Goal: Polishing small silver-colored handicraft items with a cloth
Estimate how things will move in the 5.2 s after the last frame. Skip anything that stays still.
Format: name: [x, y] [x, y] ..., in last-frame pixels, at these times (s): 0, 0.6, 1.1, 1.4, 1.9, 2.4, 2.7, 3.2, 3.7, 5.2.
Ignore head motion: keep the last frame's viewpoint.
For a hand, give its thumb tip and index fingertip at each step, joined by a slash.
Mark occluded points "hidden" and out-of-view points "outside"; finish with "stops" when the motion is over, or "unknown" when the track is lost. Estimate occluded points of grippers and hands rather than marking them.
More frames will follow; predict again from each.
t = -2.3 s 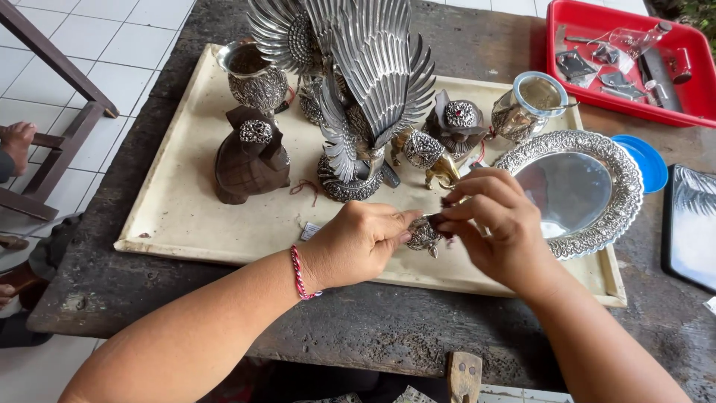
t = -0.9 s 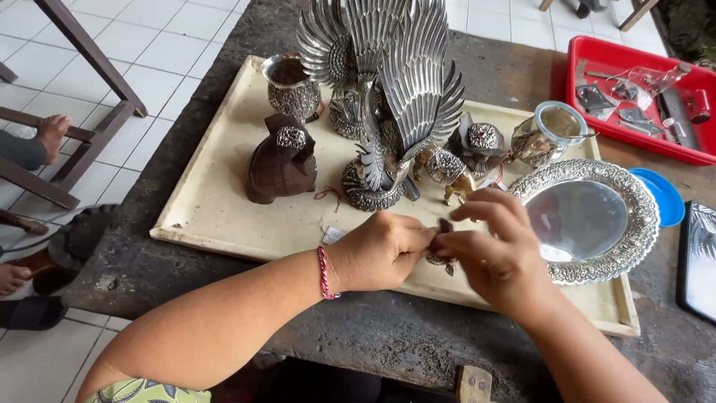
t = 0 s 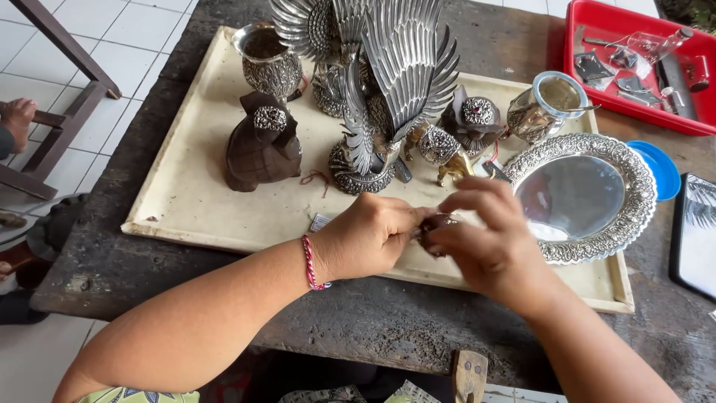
small dark maroon polishing cloth: [433, 233] [445, 226] [459, 221] [434, 229] [456, 220] [452, 222] [451, 225] [456, 225] [449, 225] [435, 226]
left hand: [424, 227]/[439, 218] [421, 223]/[430, 223] [416, 226]/[425, 225] [423, 225]/[432, 226] [417, 228]/[426, 226] [420, 231]/[420, 233] [423, 234]/[433, 217] [419, 237]/[440, 210] [422, 232]/[422, 230] [421, 232]/[433, 219]
right hand: [425, 238]/[432, 233] [440, 230]/[448, 224] [454, 218]/[465, 215] [431, 232]/[437, 227] [452, 220]/[460, 215] [454, 226]/[457, 216] [452, 227]/[458, 217] [460, 217]/[464, 216] [453, 229]/[455, 220] [442, 237]/[445, 221]

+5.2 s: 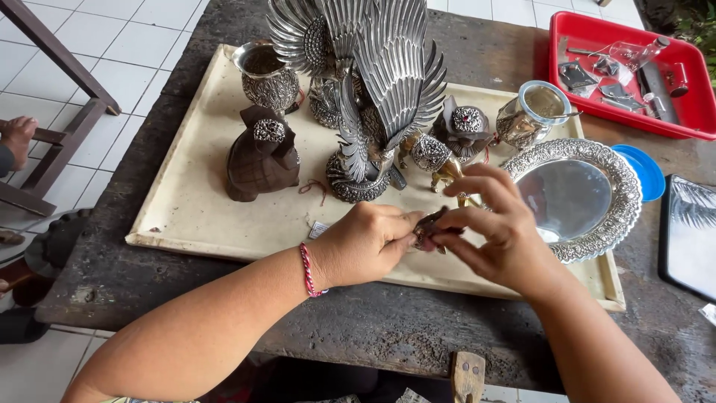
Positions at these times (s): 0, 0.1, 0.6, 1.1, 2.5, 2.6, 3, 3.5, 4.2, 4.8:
small dark maroon polishing cloth: [428, 229] [451, 229] [445, 228] [429, 236] [452, 217] [460, 217] [459, 220] [433, 228] [455, 223] [451, 220]
left hand: [415, 236]/[427, 223] [411, 235]/[428, 217] [415, 237]/[423, 226] [418, 234]/[431, 242] [413, 235]/[428, 223] [412, 232]/[427, 219] [412, 235]/[417, 237] [425, 229]/[435, 233] [408, 230]/[420, 225] [407, 228]/[418, 224]
right hand: [435, 240]/[438, 225] [452, 230]/[457, 219] [444, 233]/[448, 222] [431, 243]/[430, 233] [450, 211]/[459, 208] [456, 212]/[467, 211] [459, 211]/[465, 207] [428, 235]/[438, 228] [449, 229]/[457, 224] [449, 224]/[456, 219]

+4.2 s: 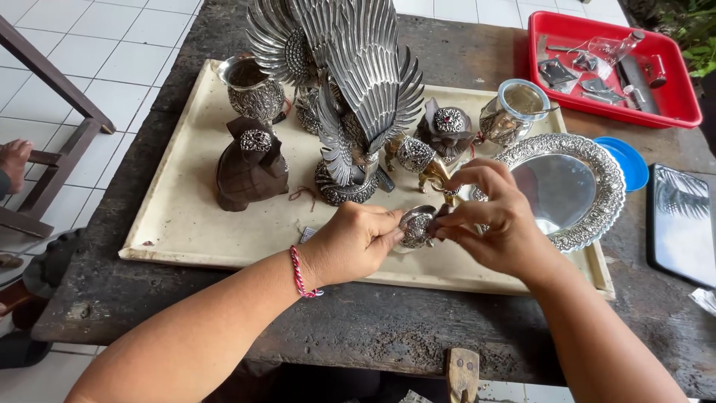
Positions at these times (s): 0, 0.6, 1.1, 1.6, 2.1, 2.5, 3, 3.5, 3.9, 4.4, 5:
small silver turtle figurine on round base: [415, 227] [413, 227] [410, 227] [413, 228] [415, 240] [415, 229] [412, 242] [411, 243] [406, 248] [402, 234] [401, 238]
small dark maroon polishing cloth: [439, 222] [435, 219] [421, 229] [420, 230] [417, 230] [417, 230] [420, 236] [438, 232] [414, 235] [401, 244] [412, 255]
left hand: [396, 232]/[407, 226] [395, 230]/[406, 225] [395, 231]/[408, 225] [398, 233]/[414, 220] [403, 240]/[416, 228] [405, 235]/[412, 237] [410, 230]/[404, 247] [403, 233]/[398, 248] [411, 235]/[399, 246] [397, 229]/[378, 251] [391, 225]/[369, 247]
right hand: [433, 228]/[441, 223] [434, 224]/[440, 218] [415, 234]/[422, 228] [416, 235]/[425, 230] [416, 236]/[424, 229] [415, 243]/[421, 236] [419, 242]/[422, 238] [435, 234]/[439, 230] [414, 250]/[412, 239] [399, 240]/[409, 239] [410, 263]/[414, 252]

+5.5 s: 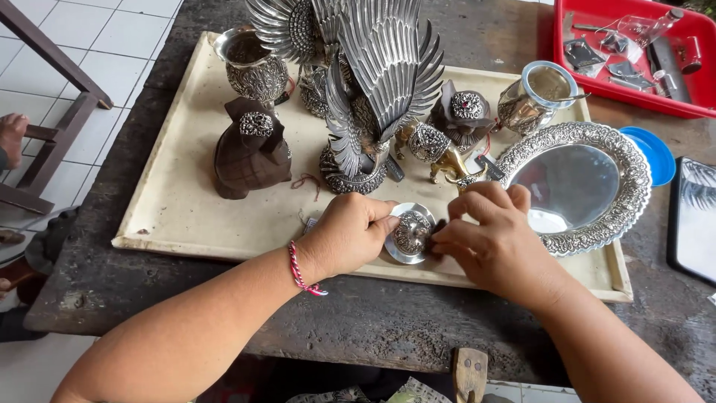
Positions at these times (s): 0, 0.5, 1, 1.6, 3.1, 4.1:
small dark maroon polishing cloth: [436, 240] [442, 237] [423, 235] [434, 238] [429, 236] [406, 237]
left hand: [394, 221]/[399, 226] [413, 256]/[407, 211] [410, 251]/[406, 220] [408, 251]/[405, 224] [403, 259]/[400, 212] [409, 241]/[427, 214]
right hand: [432, 244]/[439, 242] [443, 234]/[445, 226] [429, 232]/[434, 229] [433, 231]/[440, 228] [428, 234]/[433, 233] [404, 242]/[408, 246]

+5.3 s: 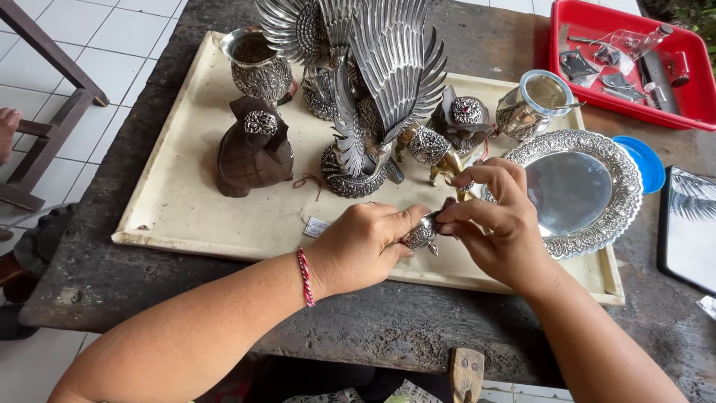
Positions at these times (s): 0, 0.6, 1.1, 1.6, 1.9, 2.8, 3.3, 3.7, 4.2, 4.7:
small dark maroon polishing cloth: [445, 216] [448, 224] [452, 221] [449, 219] [440, 221] [426, 218] [450, 229] [448, 231] [467, 214] [419, 236]
left hand: [410, 252]/[429, 205] [417, 253]/[429, 220] [423, 253]/[424, 239] [416, 256]/[427, 226] [414, 252]/[418, 232] [410, 253]/[418, 237] [408, 245]/[428, 212] [395, 242]/[416, 219] [407, 239]/[419, 229] [407, 249]/[416, 244]
right hand: [437, 221]/[441, 216] [443, 217]/[451, 215] [443, 214]/[457, 212] [445, 223]/[453, 215] [439, 215]/[449, 212] [422, 214]/[432, 211] [447, 227]/[446, 219] [445, 230]/[441, 221] [465, 215]/[468, 213] [420, 239]/[417, 245]

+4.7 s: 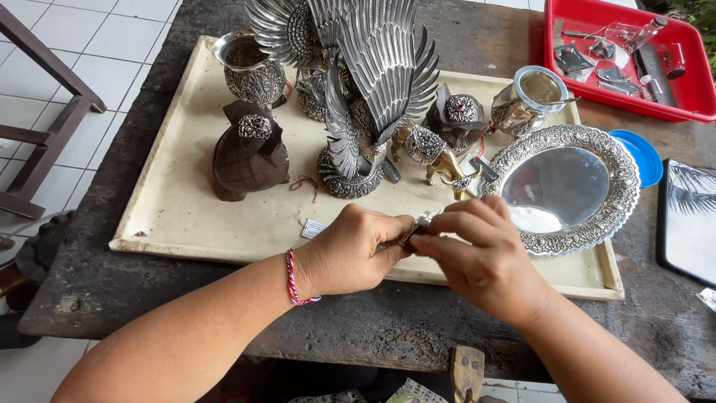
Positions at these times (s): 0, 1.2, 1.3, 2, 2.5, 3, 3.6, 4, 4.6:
small silver turtle figurine on round base: [416, 232] [417, 228] [418, 223] [415, 238] [419, 236] [420, 231] [418, 239] [420, 230] [418, 217]
small dark maroon polishing cloth: [416, 236] [411, 232] [413, 231] [416, 231] [423, 232] [437, 214] [416, 221] [457, 219] [439, 252]
left hand: [405, 249]/[415, 244] [402, 235]/[404, 240] [402, 236]/[404, 240] [403, 241]/[405, 245] [404, 242]/[405, 246] [404, 236]/[391, 246] [406, 238]/[389, 248] [396, 236]/[411, 227] [398, 209]/[404, 177]
right hand: [418, 238]/[415, 245] [411, 236]/[420, 233] [411, 238]/[419, 229] [410, 234]/[416, 230] [419, 233]/[431, 225] [436, 211]/[446, 208] [413, 221]/[420, 216] [451, 215]/[453, 206] [436, 246]/[448, 241]

